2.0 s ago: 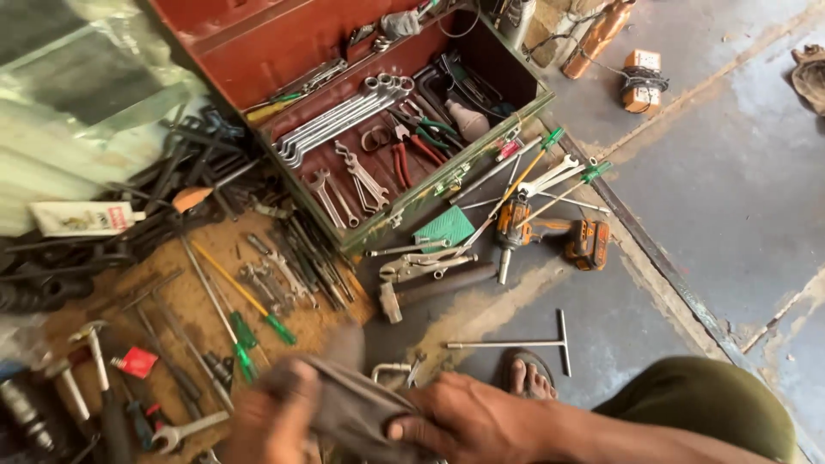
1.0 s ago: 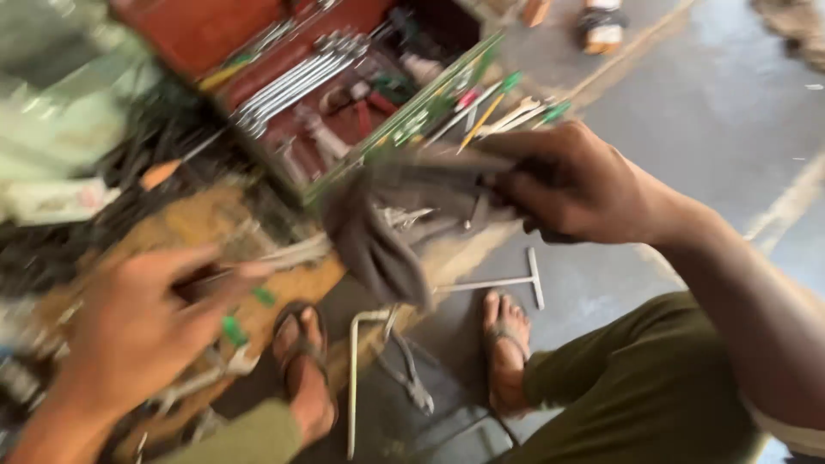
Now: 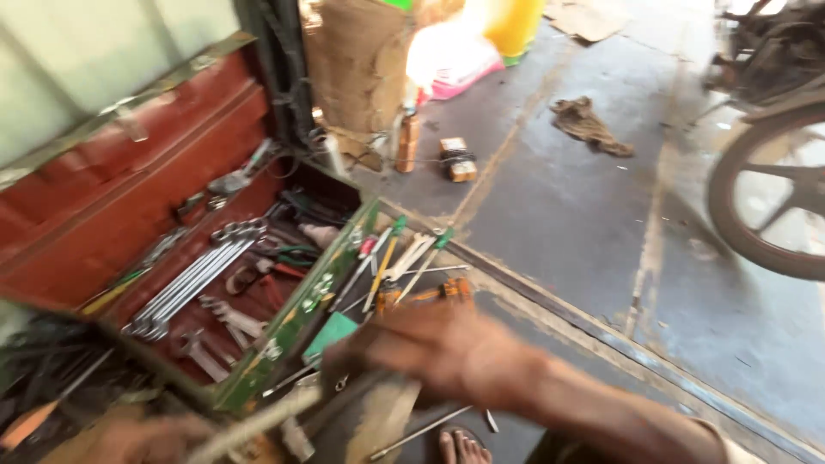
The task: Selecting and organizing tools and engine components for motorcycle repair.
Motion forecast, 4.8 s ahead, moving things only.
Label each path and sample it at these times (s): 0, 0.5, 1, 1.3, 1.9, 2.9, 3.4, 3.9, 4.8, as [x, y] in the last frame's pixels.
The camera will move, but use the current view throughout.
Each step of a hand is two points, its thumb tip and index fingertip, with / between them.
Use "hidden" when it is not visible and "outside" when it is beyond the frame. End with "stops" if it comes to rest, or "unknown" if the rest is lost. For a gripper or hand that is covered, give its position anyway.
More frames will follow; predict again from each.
dark grey rag: [355, 367] [358, 330] [352, 331] [380, 338] [374, 338] hidden hidden hidden [296, 407]
steel ring spanner: [286, 323] [230, 301] [202, 272] [204, 266] [208, 274] stops
steel ring spanner: [417, 249] [417, 249] [417, 249] [417, 249] [417, 249] [417, 249] [417, 249] [428, 246] [358, 339]
right hand: [399, 381]/[350, 372] [378, 340]/[355, 325] [373, 334]/[352, 325] [400, 334]/[383, 314] [374, 334]/[374, 331] [450, 399]/[439, 398] unknown

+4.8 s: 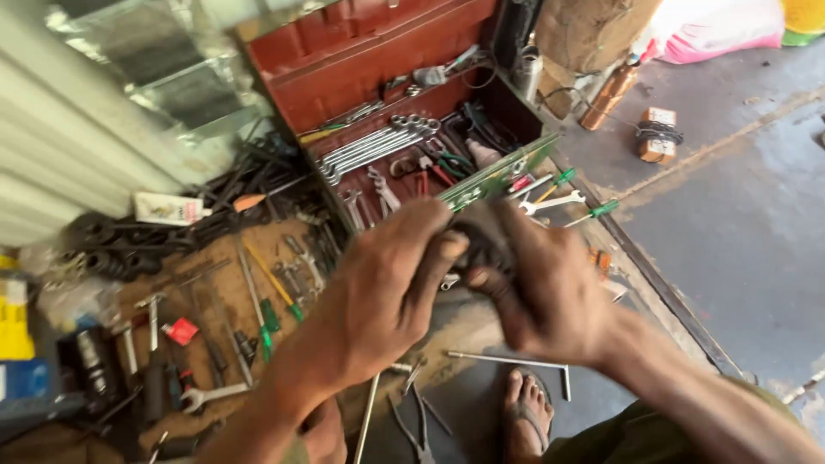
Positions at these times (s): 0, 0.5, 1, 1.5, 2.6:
dark grey rag: [480, 245] [430, 297] [417, 317] [501, 135] [401, 261]
steel ring spanner: [501, 249] [369, 306] [386, 336] [413, 276] [422, 241]
left hand: [448, 232]/[437, 229] [289, 294]/[275, 300] [398, 330]/[389, 289] [373, 291]/[363, 302] [388, 314]/[398, 317]
right hand: [477, 273]/[485, 228] [465, 298]/[452, 268] [472, 317]/[447, 285] [496, 155]/[499, 150] [423, 315]/[393, 278]

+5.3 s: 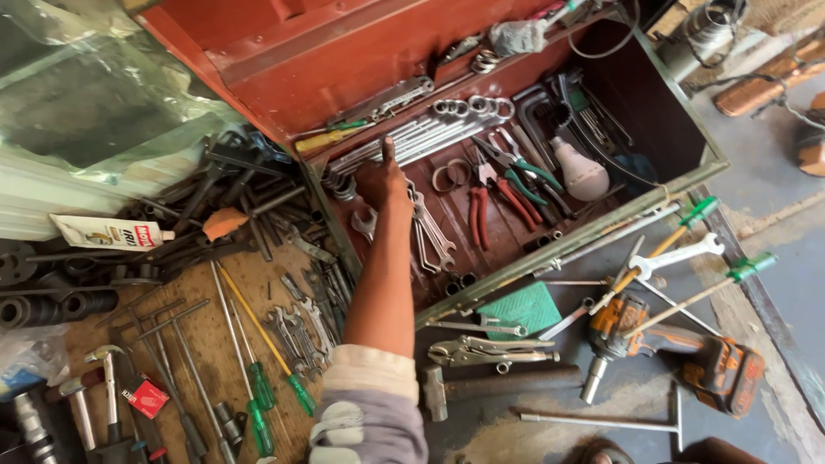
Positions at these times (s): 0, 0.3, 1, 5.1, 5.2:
left hand: [389, 141]/[390, 173] [541, 203]/[527, 198] [574, 351]/[571, 341] outside outside

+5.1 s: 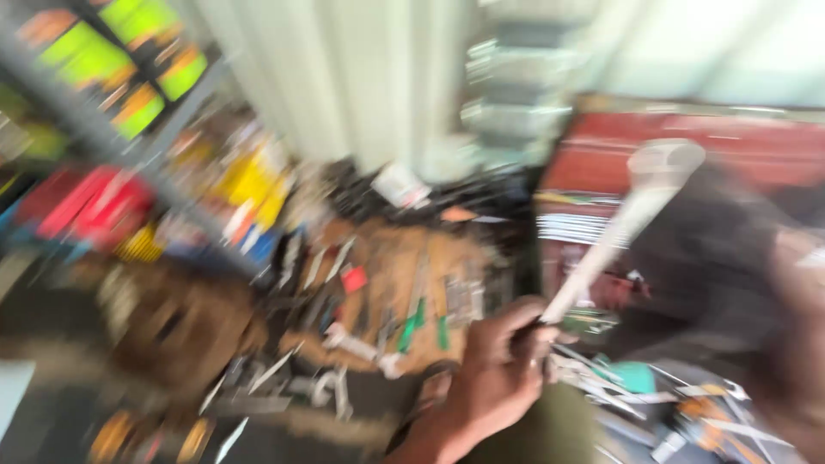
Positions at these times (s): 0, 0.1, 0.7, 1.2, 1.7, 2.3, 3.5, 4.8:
dark grey rag: hidden [735, 282] outside [722, 396] outside outside [751, 459] outside
steel ring spanner: [606, 245] [803, 248] outside outside [794, 263] [801, 266] [592, 238] [622, 234]
left hand: [536, 338]/[546, 326] [641, 356]/[644, 323] outside outside [806, 287]/[806, 291] [763, 300]/[771, 277] [568, 230]/[566, 234] [603, 399]/[596, 388]

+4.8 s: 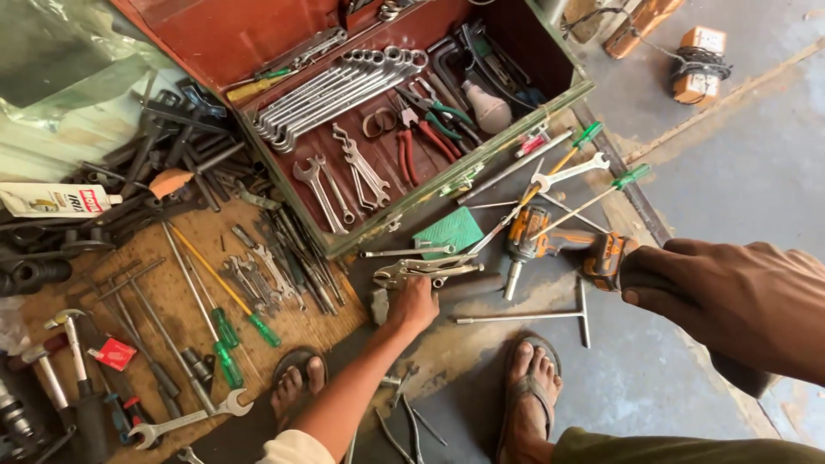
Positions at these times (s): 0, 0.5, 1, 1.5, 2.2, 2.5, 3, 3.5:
dark grey rag: [657, 284] [709, 280] [670, 291] [727, 386] outside [621, 456] outside [625, 403]
steel ring spanner: [483, 242] [488, 240] [520, 274] [544, 376] [532, 418] [531, 366] [541, 450] [478, 384]
left hand: [442, 291]/[433, 283] [500, 234]/[495, 224] [528, 287]/[531, 288] [556, 427]/[565, 408] [526, 436]/[540, 402] [535, 414]/[549, 414] outside/[554, 463] [375, 376]/[393, 369]
right hand: [628, 298]/[629, 277] [680, 293]/[687, 291] [656, 291]/[639, 269] [713, 336]/[671, 314] outside/[564, 445] [610, 402]/[581, 355] outside [617, 421]/[602, 391]

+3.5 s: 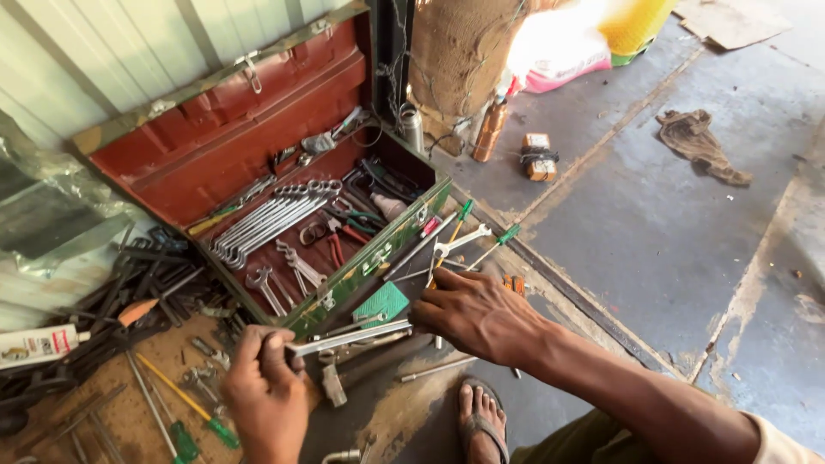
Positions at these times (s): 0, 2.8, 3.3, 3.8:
dark grey rag: [428, 316] hidden hidden [497, 250]
steel ring spanner: [355, 338] [278, 221] stops
left hand: [286, 344]/[298, 338] [244, 225]/[242, 227] [240, 216]/[247, 233] [367, 295]/[361, 296]

